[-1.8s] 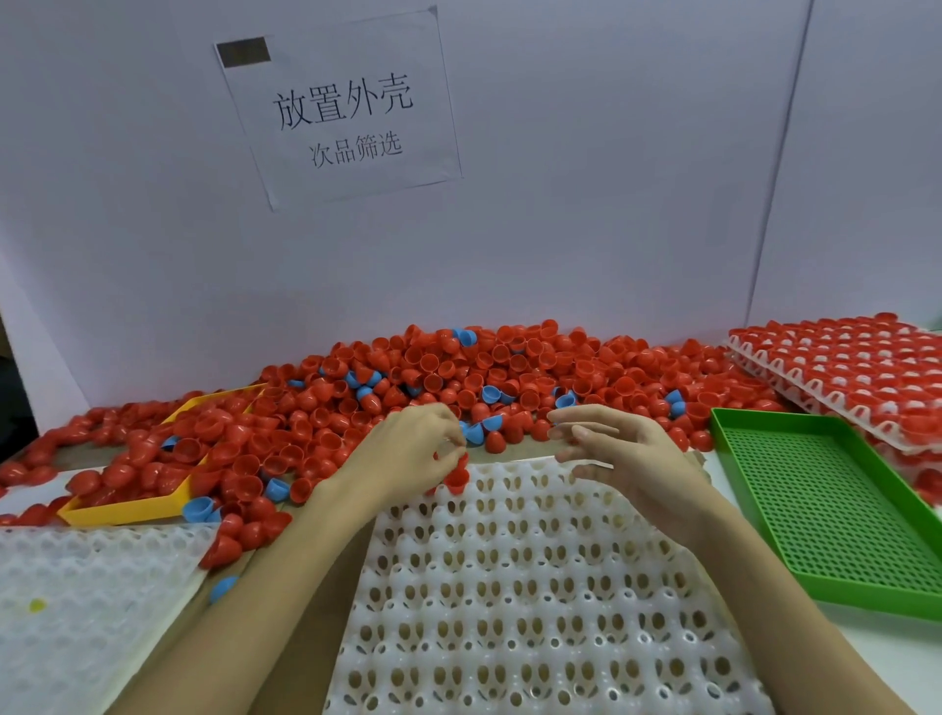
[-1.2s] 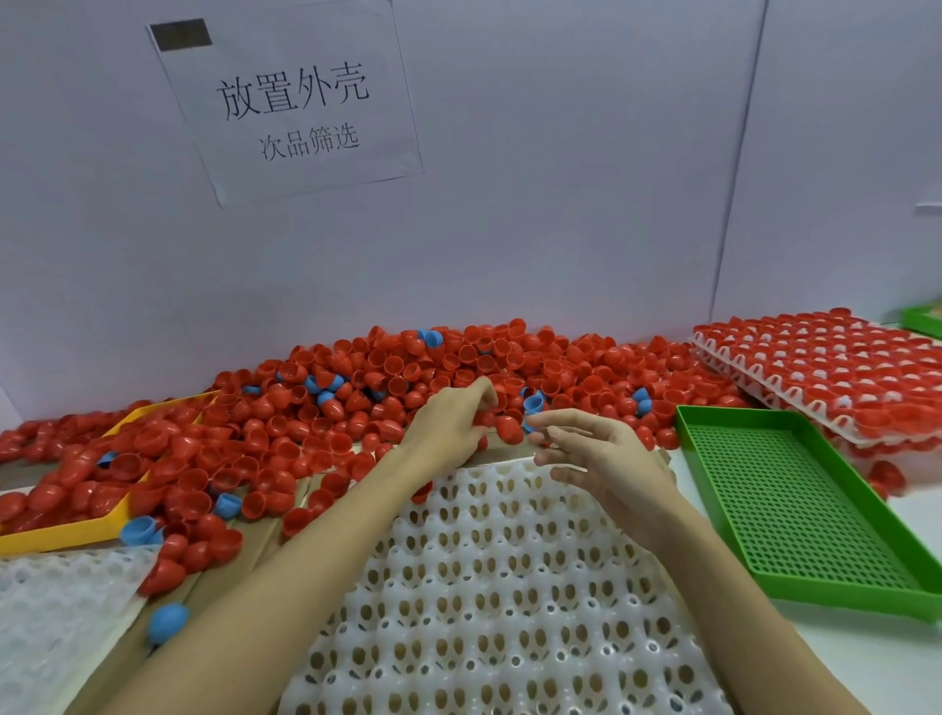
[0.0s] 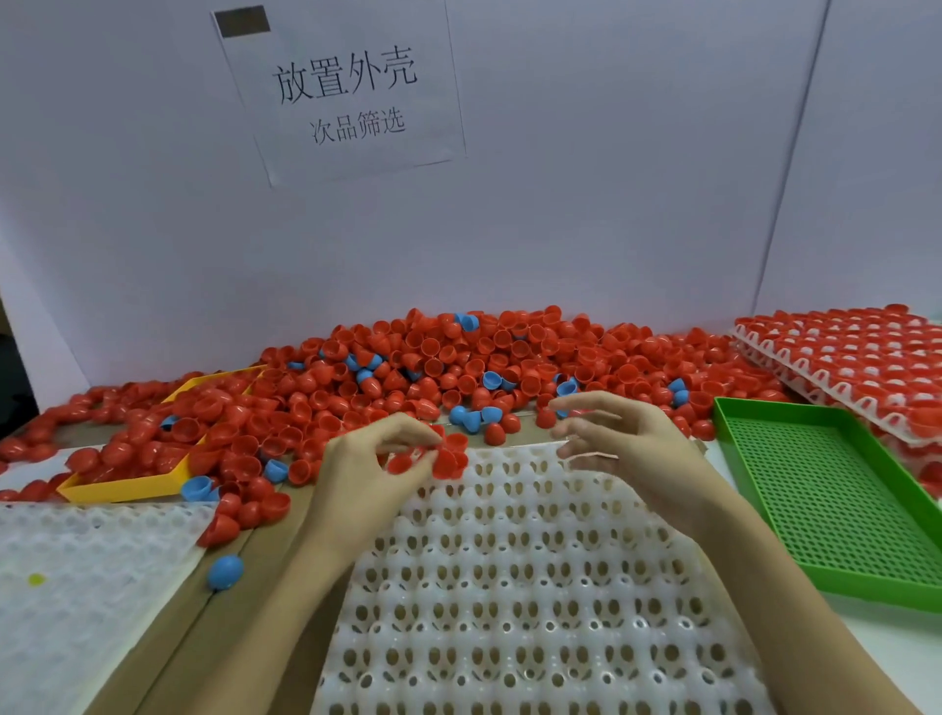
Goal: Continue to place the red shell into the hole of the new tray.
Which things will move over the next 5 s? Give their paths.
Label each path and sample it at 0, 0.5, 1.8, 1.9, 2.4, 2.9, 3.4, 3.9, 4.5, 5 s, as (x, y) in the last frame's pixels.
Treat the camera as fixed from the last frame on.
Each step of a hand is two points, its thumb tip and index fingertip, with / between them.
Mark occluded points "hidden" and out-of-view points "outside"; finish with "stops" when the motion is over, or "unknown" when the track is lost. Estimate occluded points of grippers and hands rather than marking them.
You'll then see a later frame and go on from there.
red plastic half shell: (447, 461) (463, 443) hidden hidden hidden hidden hidden hidden hidden hidden
red plastic half shell: hidden hidden (547, 383) (552, 405) (535, 447) (547, 459) (523, 459) (508, 444) hidden hidden
red plastic half shell: hidden hidden (522, 374) (523, 397) (512, 444) (465, 436) (529, 500) hidden hidden (513, 464)
left hand: (439, 460)/(443, 444) (487, 454)/(488, 448) (537, 379)/(543, 368) (549, 403)/(550, 387) (518, 438)/(524, 426) (442, 399)/(490, 410) (527, 482)/(530, 466) (516, 432)/(515, 424) (506, 457)/(541, 447) (505, 463)/(486, 457)
right hand: (569, 423)/(552, 406) (582, 423)/(562, 409) (595, 405)/(579, 394) (587, 408)/(571, 393) (526, 468)/(502, 427) (545, 436)/(509, 422) (516, 465)/(487, 439) (621, 380)/(593, 386) (568, 420)/(551, 404) (525, 460)/(524, 456)

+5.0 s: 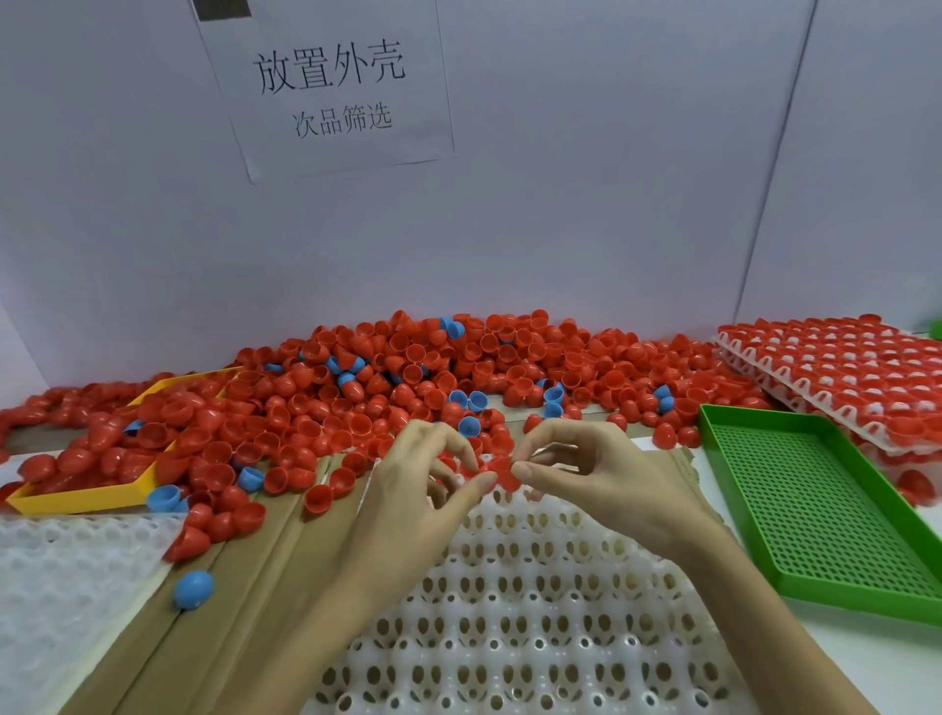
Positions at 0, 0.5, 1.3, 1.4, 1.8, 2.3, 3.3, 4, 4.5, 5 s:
red plastic half shell: (503, 473) (512, 497) (527, 466) stops
red plastic half shell: hidden hidden hidden hidden hidden (509, 379) (484, 422) (507, 458) (495, 460) (467, 441)
red plastic half shell: hidden hidden hidden hidden hidden hidden (452, 445) (480, 476) (490, 490) (465, 466)
left hand: (495, 473)/(475, 466) (517, 488)/(512, 494) (526, 446)/(537, 449) (526, 444)/(532, 448) (529, 385)/(541, 358) (523, 398)/(523, 378) (478, 452)/(467, 423) (479, 457)/(479, 471) (480, 465)/(497, 448) (468, 446)/(473, 444)
right hand: (515, 470)/(514, 464) (533, 426)/(510, 419) (616, 390)/(589, 388) (619, 392)/(590, 390) (627, 392)/(598, 391) (621, 390)/(591, 394) (566, 418)/(546, 416) (519, 453)/(497, 435) (524, 443)/(507, 432) (592, 395)/(562, 402)

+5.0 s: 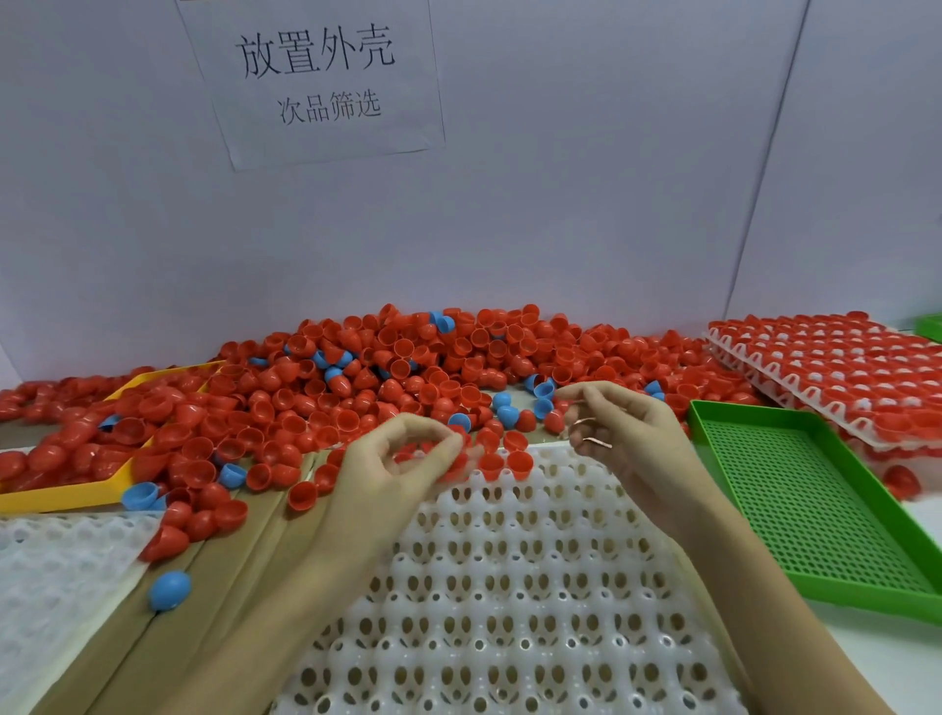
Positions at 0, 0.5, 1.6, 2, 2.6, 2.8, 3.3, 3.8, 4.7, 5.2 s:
red plastic half shell: (455, 438) (535, 438) (524, 443) stops
red plastic half shell: (453, 463) hidden (539, 464) stops
red plastic half shell: hidden hidden hidden (547, 447) (376, 407) hidden hidden hidden hidden hidden
red plastic half shell: hidden hidden hidden hidden hidden hidden (398, 391) (427, 391) (519, 485) (550, 450)
left hand: (456, 443)/(461, 441) (541, 434)/(551, 423) (448, 399)/(477, 379) (566, 480)/(572, 435) (396, 419)/(388, 388) (181, 402)/(172, 355) (382, 397)/(412, 375) (429, 399)/(436, 383) (510, 482)/(517, 455) (533, 440)/(534, 449)
right hand: (583, 391)/(553, 398) (626, 371)/(591, 387) (635, 377)/(602, 388) (632, 384)/(602, 393) (624, 387)/(593, 396) (620, 387)/(590, 396) (619, 388)/(590, 398) (599, 392)/(574, 402) (512, 444)/(494, 431) (638, 370)/(605, 377)

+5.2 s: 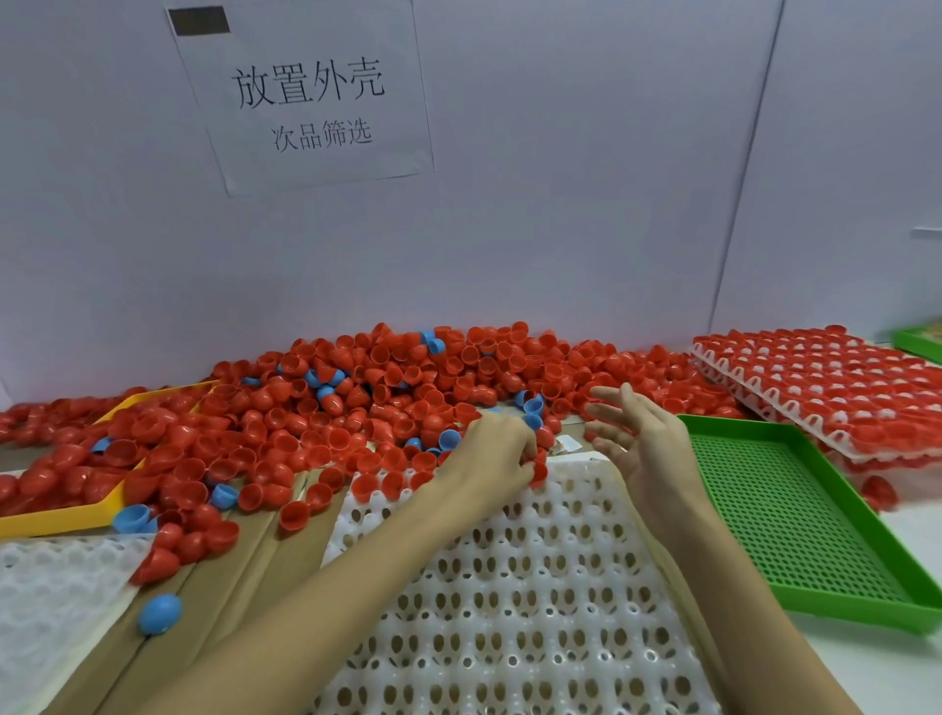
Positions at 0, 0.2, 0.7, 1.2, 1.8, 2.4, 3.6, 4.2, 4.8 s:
blue plastic half shell: hidden hidden hidden (531, 426) (500, 437) (525, 424) (555, 455) stops
blue plastic half shell: hidden hidden hidden hidden (507, 475) (536, 448) (562, 475) stops
left hand: (521, 456)/(522, 465) (529, 453)/(524, 468) (522, 408)/(536, 394) (510, 408)/(527, 408) (512, 467)/(491, 473) (468, 430)/(467, 438) (520, 510)/(525, 463) (482, 406)/(485, 405) (427, 401)/(437, 378)
right hand: (621, 386)/(589, 394) (622, 385)/(590, 392) (633, 391)/(597, 398) (634, 389)/(597, 397) (520, 444)/(505, 435) (542, 437)/(528, 422) (558, 447)/(547, 448) (571, 432)/(556, 434) (576, 430)/(558, 434)

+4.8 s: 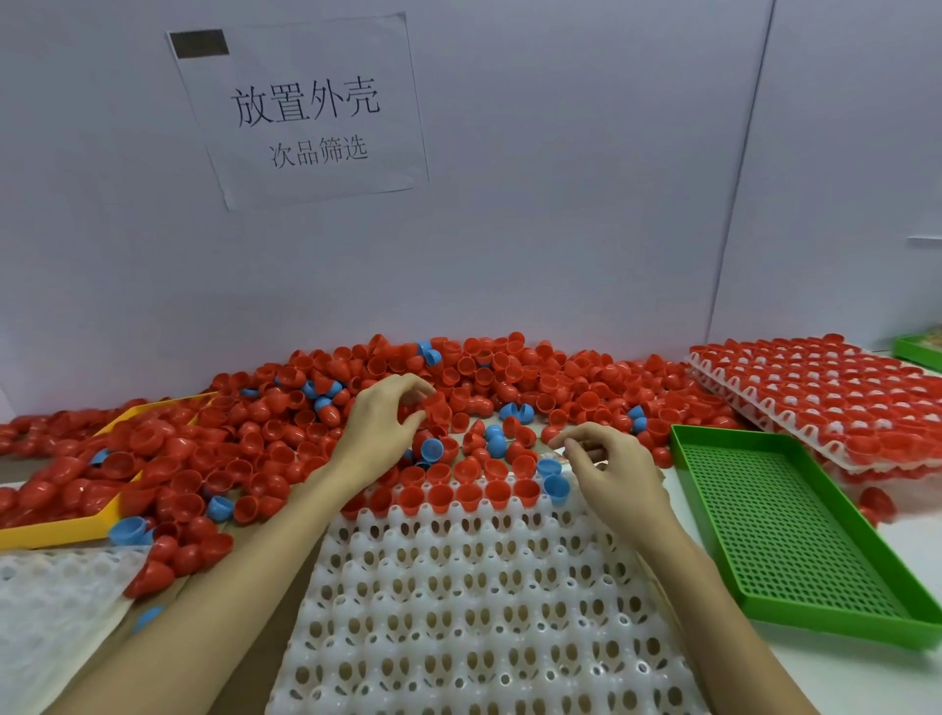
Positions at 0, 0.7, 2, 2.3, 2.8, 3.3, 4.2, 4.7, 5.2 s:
red plastic half shell: (414, 405) (467, 471) (580, 483) stops
red plastic half shell: hidden hidden hidden hidden hidden hidden hidden (364, 504) (411, 527)
red plastic half shell: hidden hidden hidden hidden hidden hidden hidden (398, 517) (448, 530)
left hand: (420, 413)/(430, 390) (456, 480)/(445, 433) (393, 485)/(389, 462) (383, 481)/(387, 464) (321, 434)/(341, 426) (383, 411)/(398, 395) (391, 443)/(392, 399) (381, 530)/(370, 453) (422, 550)/(409, 538)
right hand: (568, 441)/(550, 446) (507, 450)/(490, 434) (577, 468)/(570, 459) (576, 465)/(571, 456) (599, 435)/(588, 434) (584, 436)/(572, 436) (582, 437)/(567, 441) (532, 456)/(517, 444) (440, 556)/(434, 519)

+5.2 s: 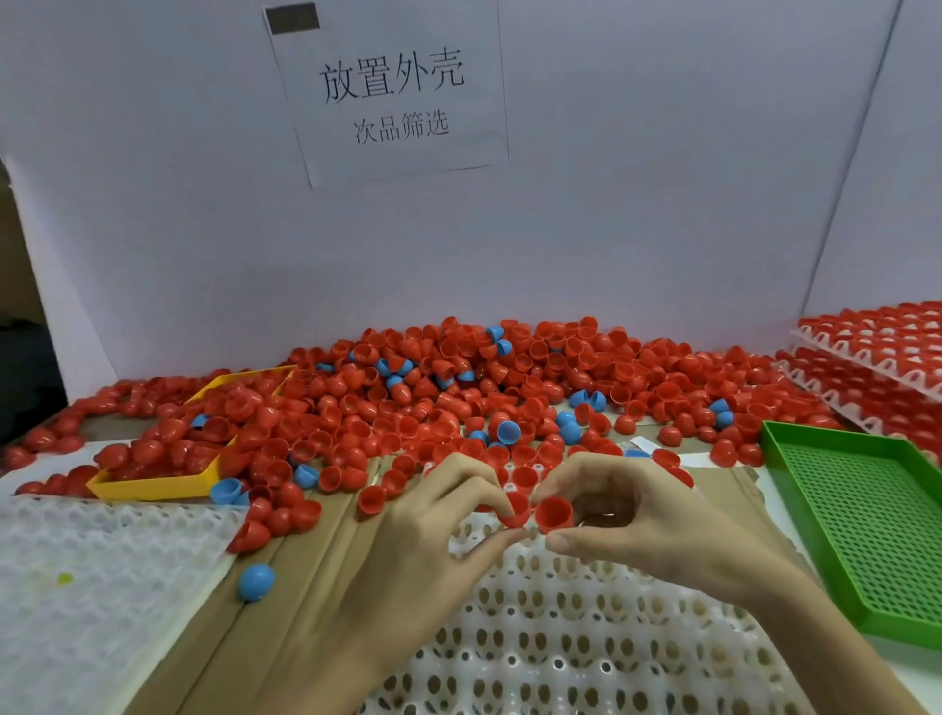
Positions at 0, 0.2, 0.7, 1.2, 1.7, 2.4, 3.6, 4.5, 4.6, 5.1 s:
red plastic half shell: (514, 509) (497, 501) (405, 490) (427, 522) hidden hidden hidden hidden hidden hidden
red plastic half shell: (553, 515) (528, 522) (541, 512) (553, 503) (567, 494) (550, 513) (460, 514) (493, 525) stops
left hand: (525, 532)/(512, 519) (512, 517)/(515, 520) (404, 482)/(406, 477) (434, 503)/(451, 480) (534, 550)/(583, 500) (536, 533)/(546, 498) (459, 505)/(466, 494) (440, 490)/(464, 482) (437, 504)/(473, 493) (431, 508)/(439, 469)
right hand: (546, 540)/(537, 502) (543, 543)/(522, 505) (606, 452)/(579, 450) (638, 442)/(609, 438) (569, 512)/(532, 476) (556, 532)/(534, 509) (655, 421)/(618, 431) (658, 431)/(626, 436) stops

